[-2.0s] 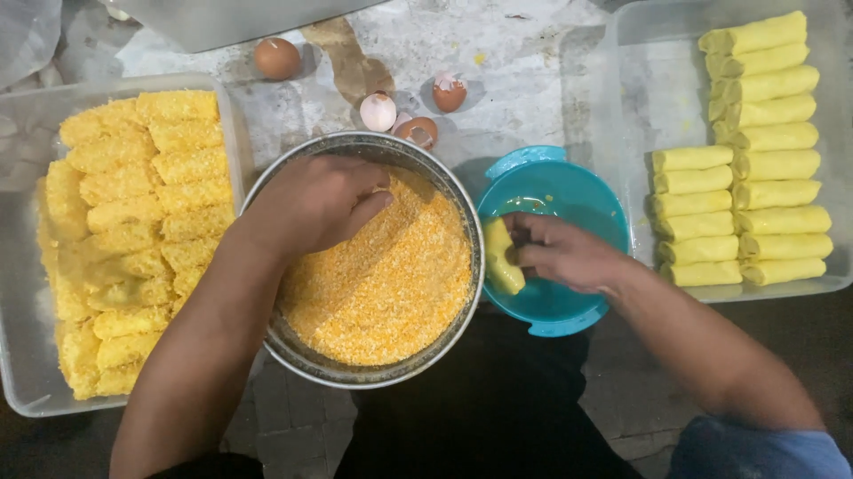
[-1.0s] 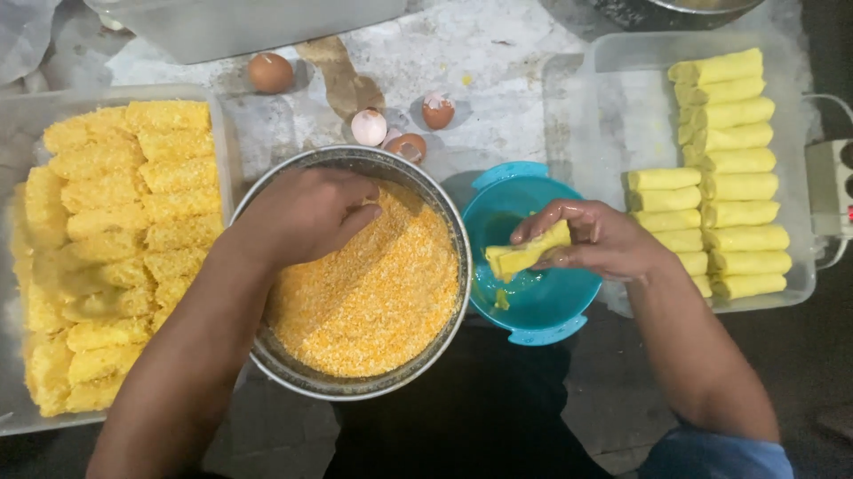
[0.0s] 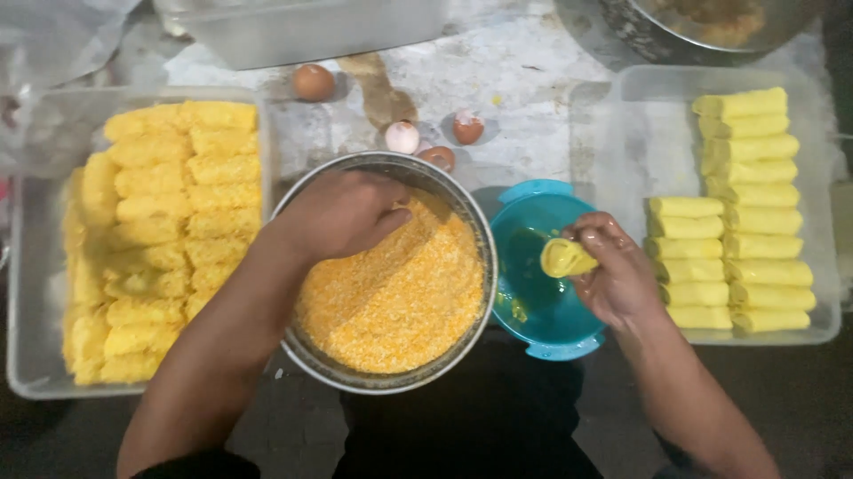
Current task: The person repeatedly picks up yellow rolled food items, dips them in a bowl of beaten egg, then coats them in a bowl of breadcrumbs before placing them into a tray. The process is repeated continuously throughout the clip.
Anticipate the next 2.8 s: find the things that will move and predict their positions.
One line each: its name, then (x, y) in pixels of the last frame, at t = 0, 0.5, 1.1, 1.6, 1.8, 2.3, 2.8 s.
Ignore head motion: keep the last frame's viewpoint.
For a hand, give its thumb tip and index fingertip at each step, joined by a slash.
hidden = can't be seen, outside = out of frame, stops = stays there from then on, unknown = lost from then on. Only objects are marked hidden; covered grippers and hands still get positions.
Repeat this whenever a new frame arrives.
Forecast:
yellow rolled pastry: (568, 258) (405, 259) (368, 281) (368, 283) (378, 283) hidden hidden
left hand: (410, 214)/(408, 205) (377, 204)/(412, 190) (435, 242)/(442, 243) (332, 321)/(344, 250) (363, 304)/(351, 275) (385, 334)/(355, 305) (418, 312)/(422, 227)
right hand: (587, 232)/(580, 224) (435, 300)/(424, 295) (531, 311)/(521, 303) (531, 307)/(524, 295) (534, 303)/(527, 291) (533, 309)/(523, 292) (565, 310)/(558, 297)

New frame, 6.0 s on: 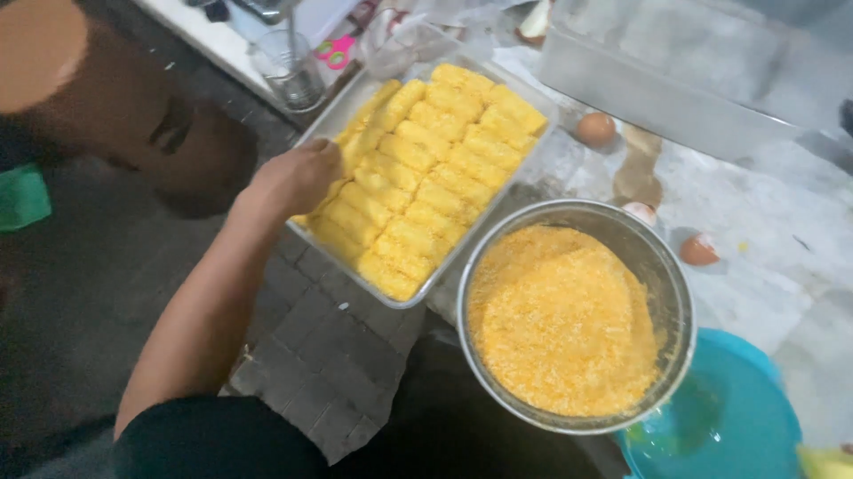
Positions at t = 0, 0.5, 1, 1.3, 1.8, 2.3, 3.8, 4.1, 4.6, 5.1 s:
yellow rolled pastry: hidden (725, 421) (634, 419) (655, 425) (629, 412) (656, 413) (681, 420) (724, 431) (695, 452) (659, 413)
left hand: (329, 177)/(332, 162) (374, 199)/(374, 156) (429, 206)/(413, 153) (644, 338)/(705, 290) (658, 323)/(634, 302) (646, 320)/(633, 308) (658, 317)/(638, 303) (656, 315)/(641, 302) (645, 311)/(631, 298) (645, 309)/(633, 299)

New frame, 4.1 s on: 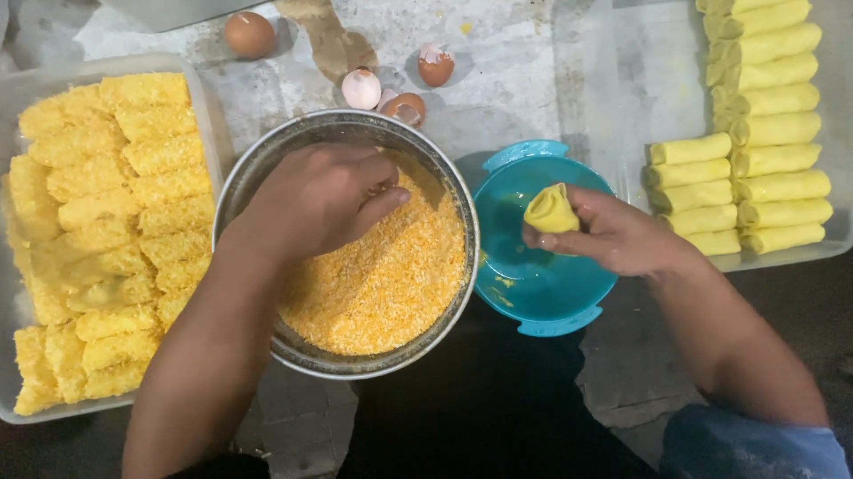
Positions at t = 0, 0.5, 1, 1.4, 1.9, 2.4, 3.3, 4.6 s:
yellow rolled pastry: (552, 212) (559, 235) (512, 236) (581, 228) (443, 230) (348, 262) (339, 254) (398, 220)
left hand: (403, 195)/(387, 193) (399, 196)/(382, 194) (396, 195)/(384, 193) (395, 195)/(378, 191) (314, 165)/(306, 182) (385, 185)/(387, 157) (287, 303)/(286, 251) (406, 246)/(386, 255)
right hand: (542, 241)/(525, 223) (584, 236)/(545, 226) (520, 245)/(510, 222) (611, 210)/(606, 208) (430, 262)/(412, 256) (540, 274)/(525, 272) (533, 271)/(521, 267) (676, 161)/(674, 139)

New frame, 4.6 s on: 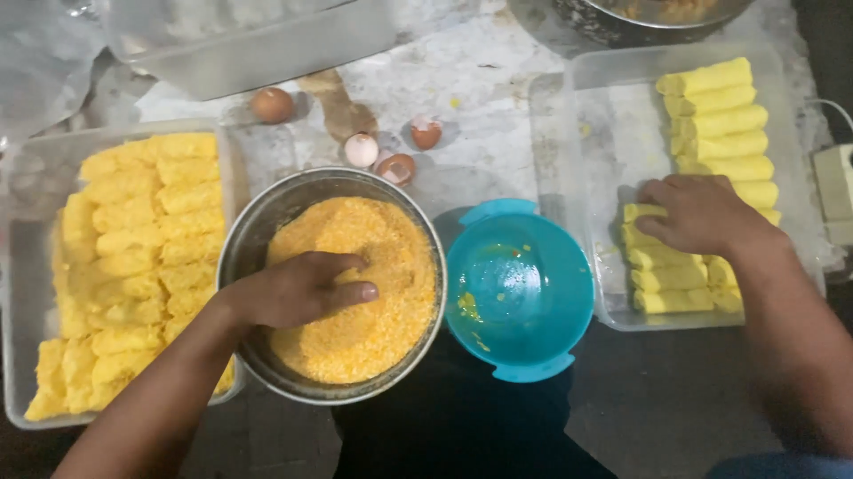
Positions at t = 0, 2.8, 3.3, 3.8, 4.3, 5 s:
yellow rolled pastry: (656, 213) (510, 255) (475, 308) (475, 295) (471, 314) (472, 294)
right hand: (639, 220)/(641, 200) (515, 276)/(510, 231) (483, 322)/(489, 299) (489, 333)/(494, 297) (473, 335)/(488, 307) (491, 308)/(486, 285)

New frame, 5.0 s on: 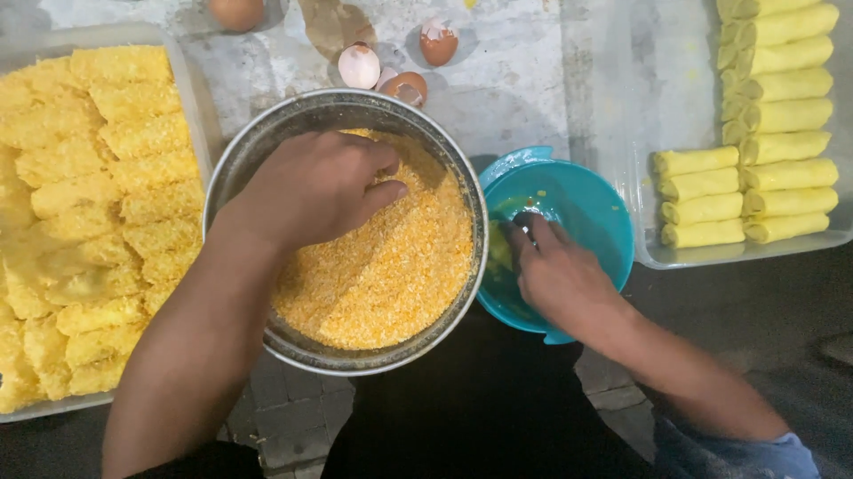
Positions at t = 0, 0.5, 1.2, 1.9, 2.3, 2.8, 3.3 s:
yellow rolled pastry: (500, 247) (495, 278) (522, 255) (537, 206) (570, 190) (534, 171) (531, 180)
teal plastic bowl: (552, 245) (552, 254) (551, 213) stops
right hand: (522, 263)/(514, 237) (490, 305)/(499, 285) (531, 254)/(559, 253) (533, 229)/(511, 195) (566, 198)/(546, 191) (546, 177)/(555, 140) (539, 192)/(533, 176)

